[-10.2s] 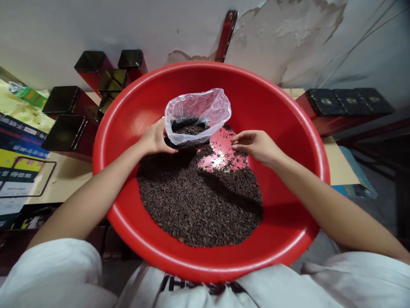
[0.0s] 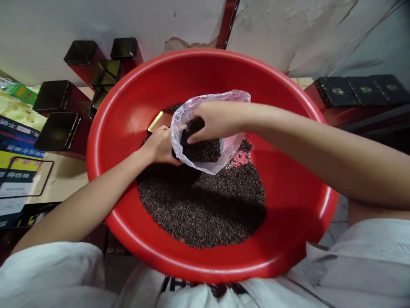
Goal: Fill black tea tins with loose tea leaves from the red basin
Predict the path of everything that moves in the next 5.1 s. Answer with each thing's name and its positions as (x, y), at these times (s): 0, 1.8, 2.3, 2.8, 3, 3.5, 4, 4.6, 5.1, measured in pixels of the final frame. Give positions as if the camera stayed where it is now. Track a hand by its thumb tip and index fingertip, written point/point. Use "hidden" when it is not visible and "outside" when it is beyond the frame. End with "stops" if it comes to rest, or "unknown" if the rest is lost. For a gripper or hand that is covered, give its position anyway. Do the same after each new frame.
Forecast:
translucent plastic liner bag: (206, 137) (211, 152) (215, 141) (206, 123) (204, 130) (208, 132) (205, 139) (194, 136) (200, 139)
right hand: (186, 145)/(196, 135) (212, 163)/(219, 172) (258, 120)/(256, 126) (217, 152)/(220, 128) (213, 146)/(214, 125) unknown

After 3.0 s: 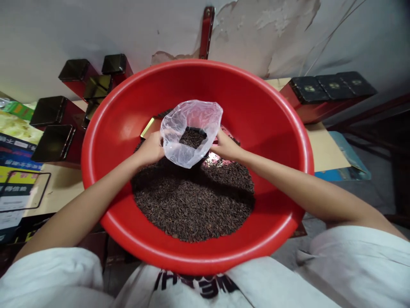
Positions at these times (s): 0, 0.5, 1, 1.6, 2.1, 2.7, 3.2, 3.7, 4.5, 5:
translucent plastic liner bag: (191, 133) (194, 135) (194, 141) (183, 139) (189, 142) (184, 151) (190, 146) (184, 146) (181, 139) (187, 140)
black tin lid with gold underside: (151, 128) (151, 128) (151, 128) (151, 128) (151, 128) (151, 128) (151, 128) (151, 128) (154, 128) (153, 104)
left hand: (182, 146)/(179, 140) (186, 152)/(192, 145) (185, 145)/(184, 129) (179, 142)/(175, 142) (191, 150)/(187, 152) (189, 143)/(185, 144) (194, 158)/(193, 132) (185, 154)/(186, 135) (159, 140)/(153, 135) (149, 105)/(147, 114)

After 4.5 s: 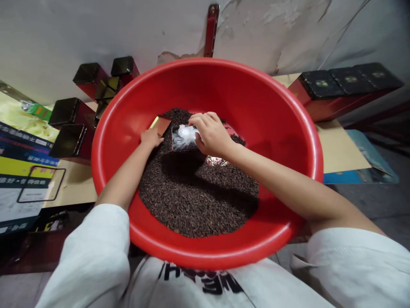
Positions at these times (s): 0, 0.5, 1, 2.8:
black tin lid with gold underside: (160, 127) (158, 103) (191, 139) (192, 137)
left hand: (164, 138)/(158, 134) (154, 105)/(152, 113) (189, 122)/(188, 127) unknown
right hand: (197, 134)/(187, 125) (212, 119)/(213, 97) (197, 157)/(188, 119) (200, 117)/(198, 130)

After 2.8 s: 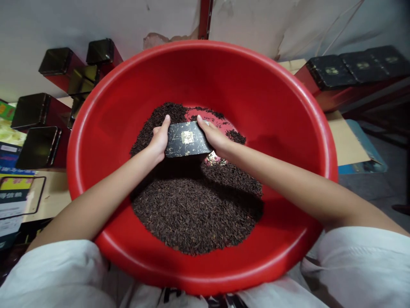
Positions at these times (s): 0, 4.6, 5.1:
red and black tea tin: (188, 150) (312, 87) (311, 93)
black tin lid with gold underside: (188, 139) (308, 66) (302, 75)
right hand: (196, 114)/(195, 129) (399, 117)/(383, 117) (272, 229)/(254, 214)

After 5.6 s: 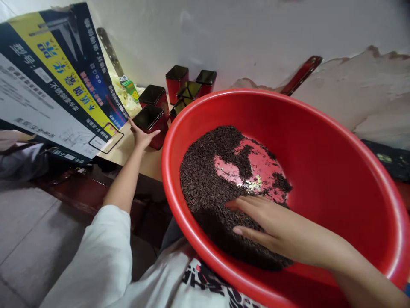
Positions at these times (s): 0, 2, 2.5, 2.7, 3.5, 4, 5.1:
red and black tea tin: (152, 127) (251, 162) (250, 163) (255, 164) (248, 163) (246, 174) (253, 174)
black tin lid with gold underside: (147, 118) (261, 151) (261, 152) (267, 154) (223, 141) (248, 149) (248, 149)
translucent plastic liner bag: hidden hidden hidden hidden (244, 161) hidden (243, 170)
left hand: (158, 132)/(129, 119) (233, 148)/(248, 130) (243, 165)/(247, 159) (244, 154)/(244, 152) (215, 124)/(216, 122) (238, 176)/(242, 167) (245, 163)/(244, 157)
right hand: (234, 225)/(226, 209) (258, 173)/(257, 153) (263, 166)/(268, 145) (266, 167)/(271, 145) (261, 172)/(271, 147) (262, 171)/(253, 157) (262, 165)/(260, 155)

